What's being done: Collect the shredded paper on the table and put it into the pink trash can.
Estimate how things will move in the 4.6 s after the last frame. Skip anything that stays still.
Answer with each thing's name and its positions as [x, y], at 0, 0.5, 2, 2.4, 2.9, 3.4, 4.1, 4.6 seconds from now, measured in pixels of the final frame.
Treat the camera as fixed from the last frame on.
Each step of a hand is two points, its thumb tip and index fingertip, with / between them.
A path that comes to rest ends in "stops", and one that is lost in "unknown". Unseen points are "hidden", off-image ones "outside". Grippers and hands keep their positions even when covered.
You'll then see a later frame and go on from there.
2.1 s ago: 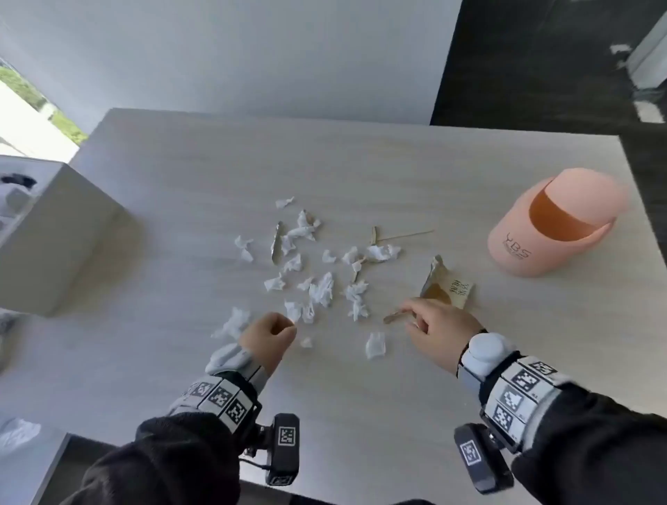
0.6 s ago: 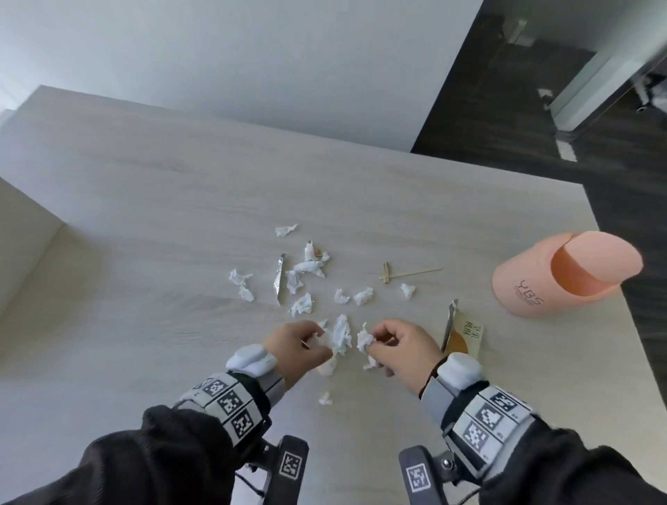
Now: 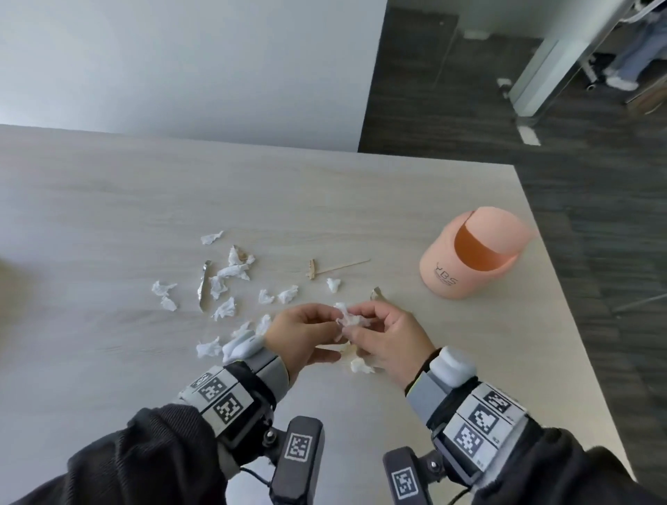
bunch of white paper scraps: [349, 319] [452, 251] hidden hidden hidden hidden hidden hidden
bunch of white paper scraps: [261, 326] [261, 326] [261, 326] [264, 341] [255, 368] [288, 342] [311, 328] [365, 326]
left hand: [339, 332]/[340, 324] [365, 305]/[366, 309] [239, 396]/[247, 341] [240, 384]/[264, 340] [249, 386]/[248, 385] [292, 359]/[286, 343] [311, 329]/[311, 330] [366, 324]/[355, 326]
right hand: [345, 329]/[345, 318] [457, 260]/[466, 256] [367, 374]/[369, 374] [364, 382]/[366, 384] [343, 360]/[338, 354] [294, 347]/[294, 342] [314, 340]/[314, 331] [362, 336]/[369, 327]

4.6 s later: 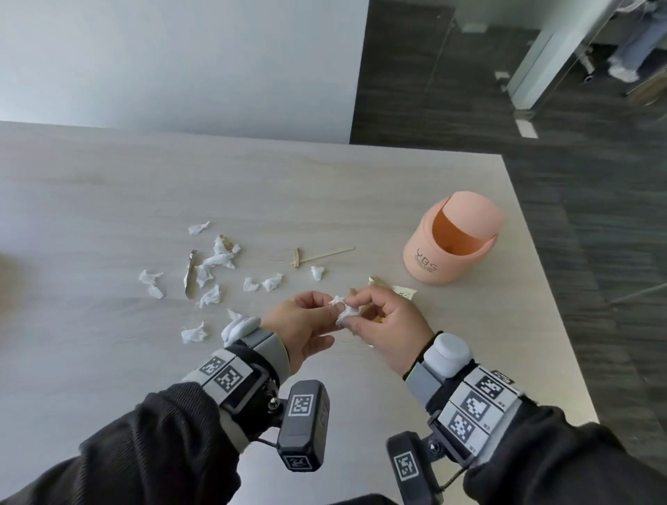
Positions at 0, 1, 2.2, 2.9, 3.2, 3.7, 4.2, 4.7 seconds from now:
bunch of white paper scraps: [194, 333] [194, 333] [226, 334] [218, 309] [203, 296] [198, 296] [199, 308] [276, 294]
left hand: [345, 307]/[334, 308] [292, 308]/[296, 313] [228, 346]/[233, 314] [219, 308]/[224, 309] [202, 298]/[207, 280] [190, 290]/[197, 281] [190, 315]/[196, 305] [280, 300]/[278, 305]
right hand: [340, 317]/[347, 308] [449, 254]/[449, 231] [274, 344]/[279, 335] [310, 289]/[308, 287] [278, 301]/[282, 302] [269, 299]/[247, 283] [279, 315]/[275, 320] [287, 299]/[286, 293]

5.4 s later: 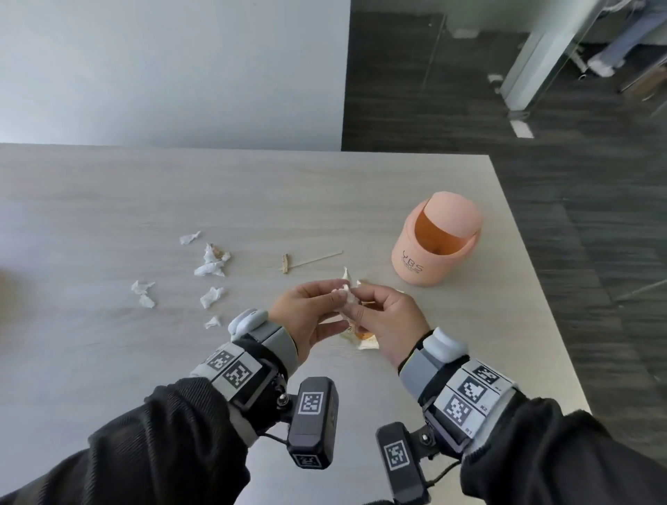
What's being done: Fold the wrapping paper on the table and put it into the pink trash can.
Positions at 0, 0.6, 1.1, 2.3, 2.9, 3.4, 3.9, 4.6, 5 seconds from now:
bunch of white paper scraps: [347, 294] [436, 240] hidden hidden hidden hidden hidden hidden hidden
bunch of white paper scraps: [213, 261] [213, 261] [213, 261] [213, 261] [213, 261] [213, 261] [200, 271] [222, 301] [232, 310]
left hand: [347, 295]/[349, 288] [371, 291]/[367, 296] [346, 296]/[349, 303] [215, 322]/[202, 302] [204, 305]/[207, 304] [146, 305]/[137, 283] [153, 291]/[149, 291] [176, 270]/[177, 267] [180, 324]/[191, 310]
right hand: [342, 302]/[342, 294] [441, 246]/[450, 246] [437, 247]/[431, 237] [294, 289]/[297, 292] [281, 269]/[279, 270] [232, 270]/[227, 273] [218, 279]/[213, 282] [233, 299]/[229, 304] [241, 307]/[235, 313]

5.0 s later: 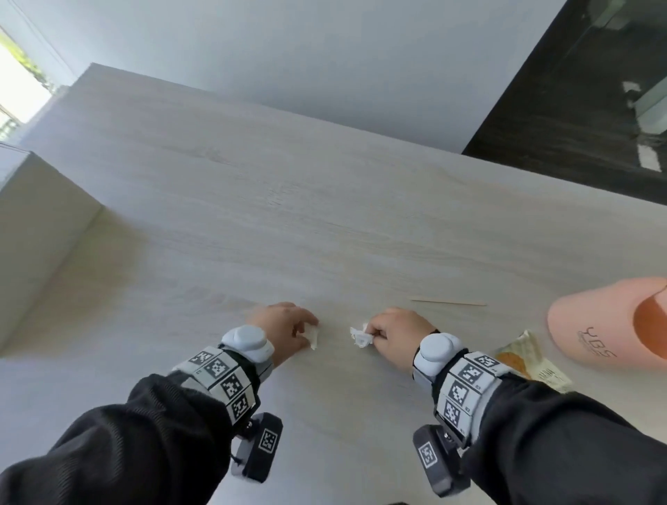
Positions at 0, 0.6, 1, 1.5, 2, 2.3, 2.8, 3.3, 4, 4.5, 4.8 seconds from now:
bunch of white paper scraps: [362, 335] [435, 339] [469, 382] [564, 404] outside [645, 332] hidden hidden hidden hidden hidden
bunch of white paper scraps: hidden hidden hidden hidden hidden [399, 376] [409, 386] [416, 382] [455, 407] [428, 417] [492, 424]
left hand: [307, 338]/[316, 322] [404, 347]/[405, 339] [484, 366]/[497, 366] [555, 393]/[570, 390] [492, 377]/[506, 377] [395, 373]/[395, 353] [415, 399]/[411, 380] [417, 384]/[416, 369] [451, 403]/[452, 402] [431, 411]/[417, 409] [486, 418]/[484, 417]
right hand: [375, 336]/[364, 339] [427, 360]/[431, 349] [489, 395]/[480, 393] [564, 411]/[574, 409] outside [657, 360]/[645, 333] outside/[666, 356] [661, 421]/[643, 405] [574, 431]/[572, 434] [523, 445]/[519, 444] [515, 439]/[524, 435]

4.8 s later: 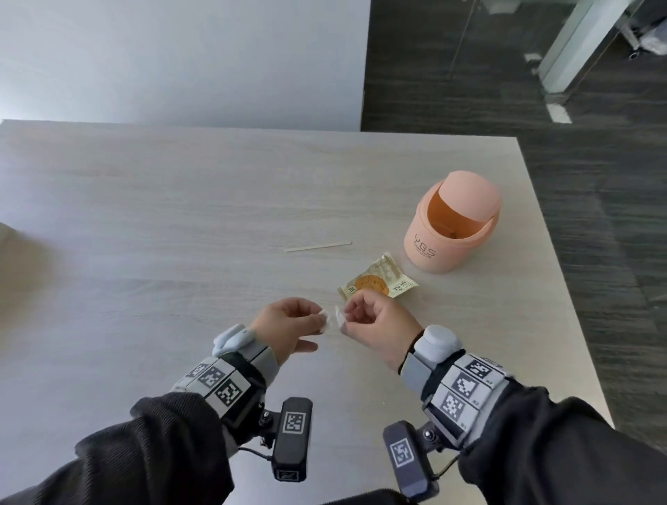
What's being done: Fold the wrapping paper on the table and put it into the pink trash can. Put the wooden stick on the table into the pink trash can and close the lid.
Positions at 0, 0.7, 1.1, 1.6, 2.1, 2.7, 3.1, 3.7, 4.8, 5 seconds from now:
cookie wrapper: [379, 280] [379, 280] [379, 280] [384, 276] [363, 251] [386, 261] [397, 282] [400, 283] [419, 258] [425, 239]
bunch of white paper scraps: [325, 320] [361, 293] [399, 267] [440, 219] hidden hidden hidden hidden hidden hidden
left hand: [325, 318]/[320, 317] [359, 294]/[354, 290] [379, 272]/[385, 279] [378, 321]/[382, 305] [337, 263]/[350, 254] [366, 264]/[366, 253] [383, 289]/[387, 260] [392, 276]/[390, 279] [409, 266]/[396, 258] [412, 256]/[400, 251]
right hand: [338, 325]/[345, 319] [367, 296]/[368, 296] [403, 275]/[406, 276] [441, 231]/[439, 227] [448, 234]/[444, 225] [404, 249]/[408, 226] [412, 255]/[423, 233] [407, 275]/[403, 261] [428, 258]/[432, 261] [441, 234]/[437, 233]

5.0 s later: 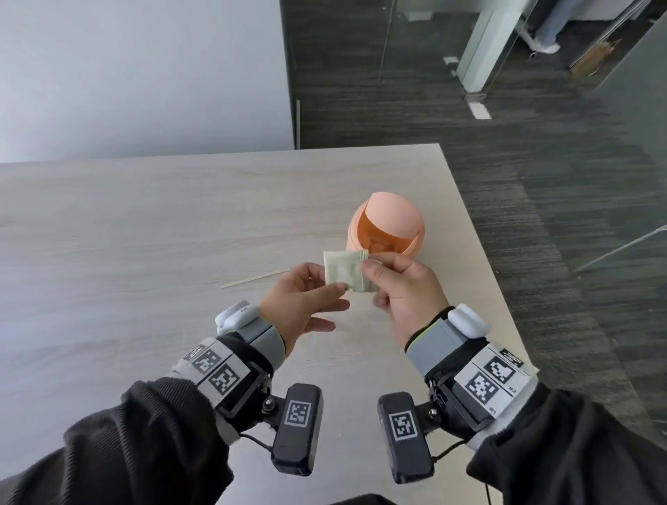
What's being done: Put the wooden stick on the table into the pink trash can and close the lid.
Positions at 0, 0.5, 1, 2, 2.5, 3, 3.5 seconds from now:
cookie wrapper: [348, 271] [370, 247] hidden hidden hidden hidden hidden
thin wooden stick: [255, 278] [264, 273] [260, 281] [387, 246] hidden hidden hidden
pink trash can lid: [395, 214] [395, 214] [395, 214] [395, 214] [393, 214] [385, 225] [388, 226]
left hand: [341, 286]/[330, 282] [254, 293]/[256, 278] [252, 301]/[254, 300] [321, 292]/[327, 293] [346, 290]/[352, 278] [372, 285]/[368, 247] [308, 261]/[313, 242]
right hand: [365, 261]/[362, 261] [377, 246]/[378, 251] [380, 248]/[389, 262] [397, 244]/[394, 232] [417, 227]/[409, 203] [403, 224]/[409, 199] [392, 191]/[388, 171]

